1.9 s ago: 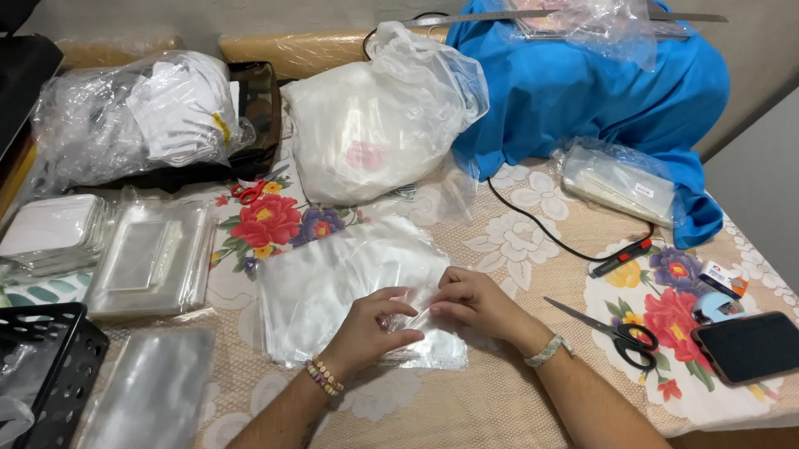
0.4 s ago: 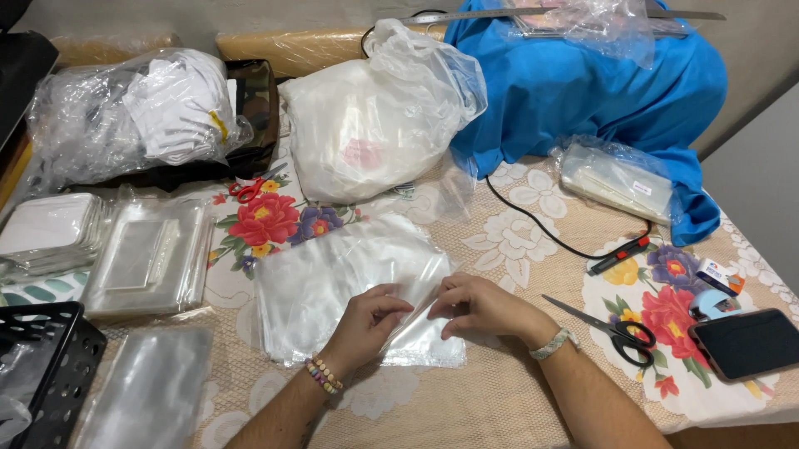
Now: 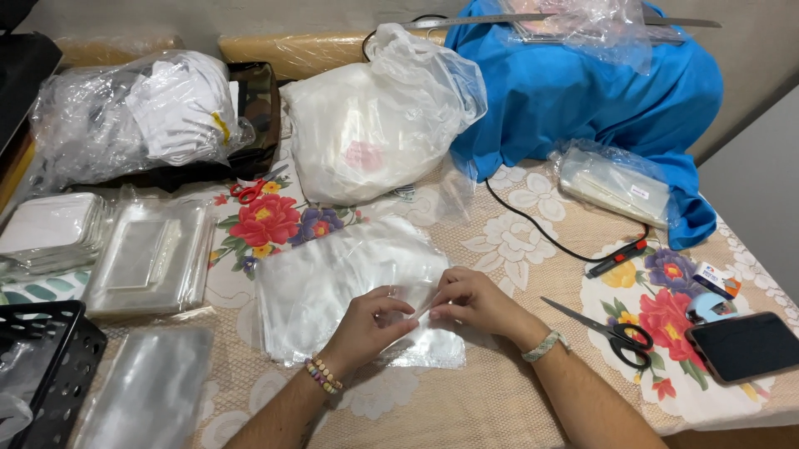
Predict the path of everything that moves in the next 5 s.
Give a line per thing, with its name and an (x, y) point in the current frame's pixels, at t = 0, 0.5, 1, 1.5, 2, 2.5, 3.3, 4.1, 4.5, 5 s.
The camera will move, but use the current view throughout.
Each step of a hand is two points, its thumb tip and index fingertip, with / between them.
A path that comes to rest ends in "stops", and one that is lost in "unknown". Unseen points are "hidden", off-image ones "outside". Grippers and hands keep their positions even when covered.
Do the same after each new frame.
left hand: (416, 325)/(414, 313) (415, 329)/(411, 319) (412, 324)/(406, 327) (409, 323)/(414, 313) (393, 315)/(397, 322) (420, 345)/(412, 319) (404, 320)/(395, 309) (402, 317)/(397, 306) (412, 325)/(414, 312) (399, 316)/(395, 307)
right hand: (431, 315)/(426, 312) (428, 299)/(424, 301) (436, 300)/(435, 294) (432, 326)/(429, 322) (447, 343)/(436, 324) (428, 314)/(426, 314) (442, 305)/(442, 302) (442, 315)/(436, 302) (432, 331)/(431, 329) (451, 338)/(442, 325)

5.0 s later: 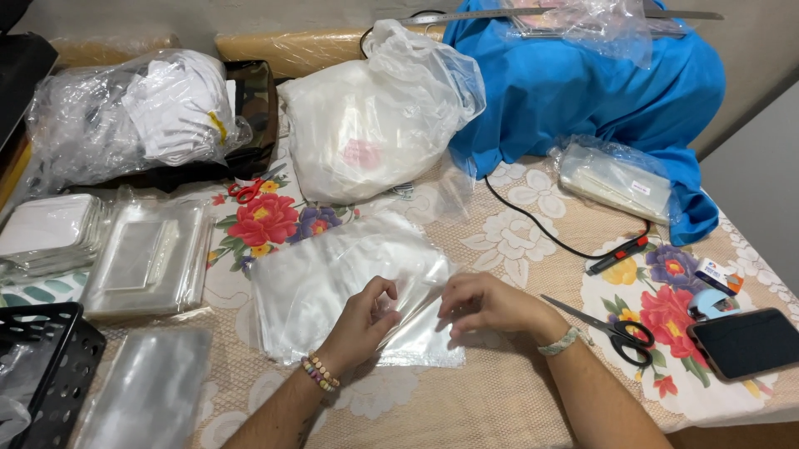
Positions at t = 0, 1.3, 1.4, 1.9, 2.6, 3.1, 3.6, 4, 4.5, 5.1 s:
left hand: (397, 315)/(394, 306) (417, 336)/(411, 317) (409, 324)/(411, 320) (413, 327)/(402, 328) (414, 332)/(405, 327) (399, 318)/(394, 314) (396, 316)/(414, 317) (409, 323)/(410, 323) (411, 324)/(404, 325) (415, 328)/(405, 326)
right hand: (450, 337)/(441, 323) (430, 313)/(425, 315) (429, 303)/(424, 308) (434, 319)/(444, 307) (422, 316)/(420, 311) (432, 295)/(432, 286) (433, 327)/(433, 324) (432, 319)/(428, 309) (416, 337)/(415, 302) (423, 309)/(419, 299)

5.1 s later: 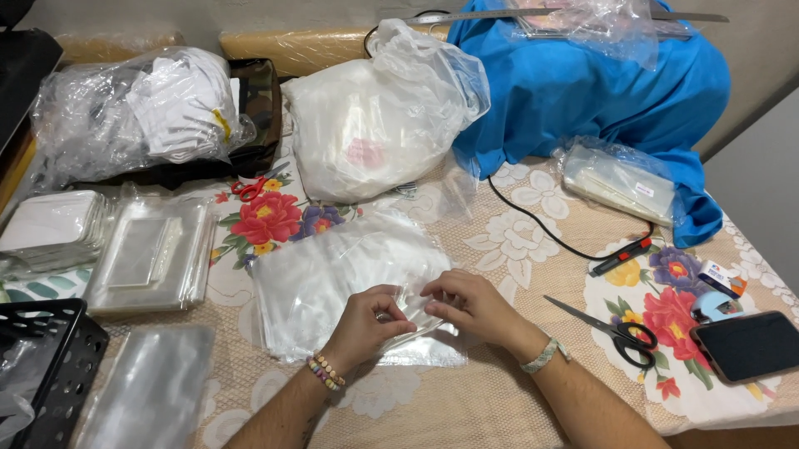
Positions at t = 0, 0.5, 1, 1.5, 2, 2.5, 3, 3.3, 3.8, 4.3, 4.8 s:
left hand: (417, 328)/(407, 326) (415, 326)/(405, 324) (398, 307)/(396, 310) (409, 320)/(411, 321) (392, 311)/(398, 318) (413, 321)/(402, 323) (411, 317)/(394, 322) (407, 308)/(390, 318) (414, 319)/(394, 322) (413, 320)/(397, 322) (410, 316)/(413, 312)
right hand: (425, 309)/(421, 298) (426, 318)/(427, 315) (428, 319)/(427, 315) (426, 316)/(424, 303) (431, 322)/(429, 308) (428, 319)/(425, 305) (437, 340)/(438, 335) (438, 351)/(438, 343) (427, 324)/(415, 299) (422, 310)/(420, 308) (421, 305)/(419, 304)

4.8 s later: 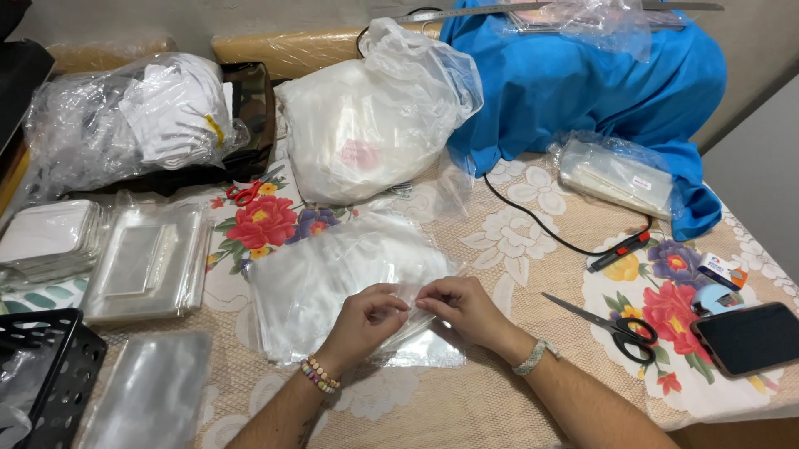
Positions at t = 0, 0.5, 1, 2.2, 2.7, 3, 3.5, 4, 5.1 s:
right hand: (417, 305)/(415, 304) (421, 309)/(420, 305) (418, 304)/(415, 299) (417, 309)/(413, 302) (418, 307)/(413, 300) (419, 313)/(421, 304) (420, 311)/(421, 306) (446, 352)/(433, 329) (423, 332)/(425, 327)

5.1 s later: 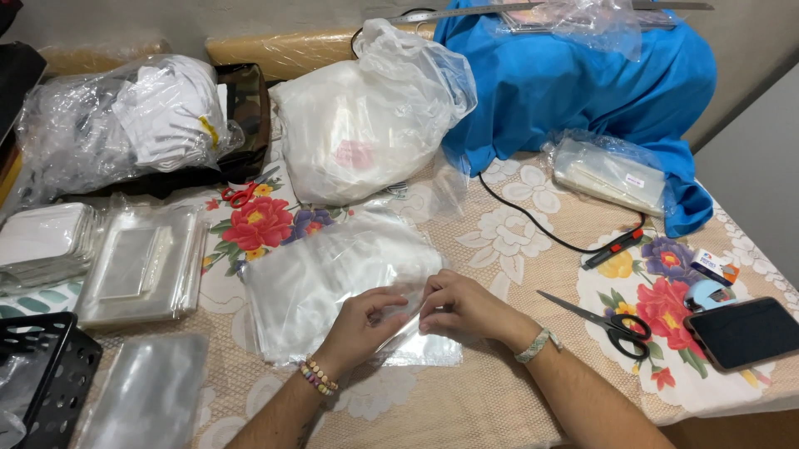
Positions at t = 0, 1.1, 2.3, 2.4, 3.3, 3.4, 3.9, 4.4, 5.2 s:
left hand: (407, 317)/(410, 305) (406, 327)/(406, 314) (398, 316)/(406, 322) (396, 317)/(409, 315) (398, 317)/(411, 314) (407, 323)/(411, 314) (403, 326)/(404, 320) (399, 321)/(398, 315) (445, 361)/(417, 303)
right hand: (419, 331)/(421, 326) (417, 307)/(417, 310) (440, 348)/(424, 326) (433, 342)/(428, 330) (430, 331)/(427, 327) (425, 327)/(424, 325) (421, 300)/(419, 299) (433, 296)/(437, 300) (451, 244)/(414, 270)

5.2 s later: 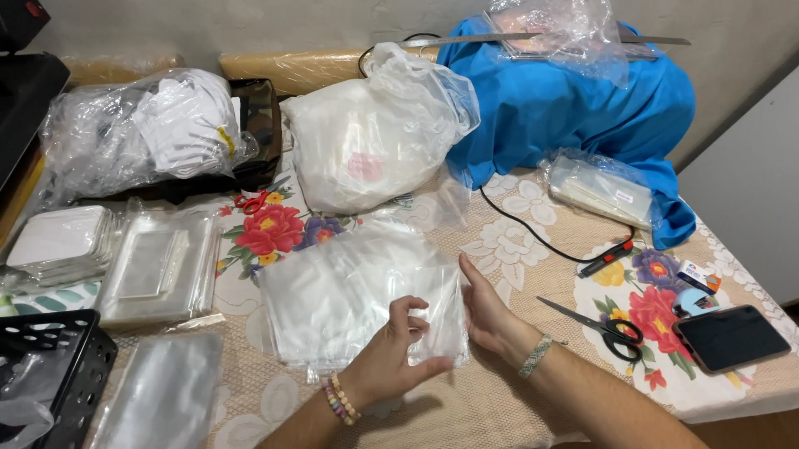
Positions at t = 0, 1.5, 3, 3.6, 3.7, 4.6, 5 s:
bunch of clear plastic bags: (362, 299) (368, 305) (387, 339) (420, 314) (428, 307) (407, 349) (412, 378)
left hand: (453, 362)/(424, 308) (399, 248)/(383, 253) (336, 303)/(328, 298) (364, 323)/(340, 281) (358, 320)/(332, 284) (309, 343)/(358, 340) (347, 392)/(346, 365)
right hand: (457, 252)/(421, 277) (423, 293)/(427, 292) (453, 311)/(453, 313) (473, 287)/(480, 271) (480, 274)/(477, 265) (467, 311)/(458, 302) (467, 359)/(464, 331)

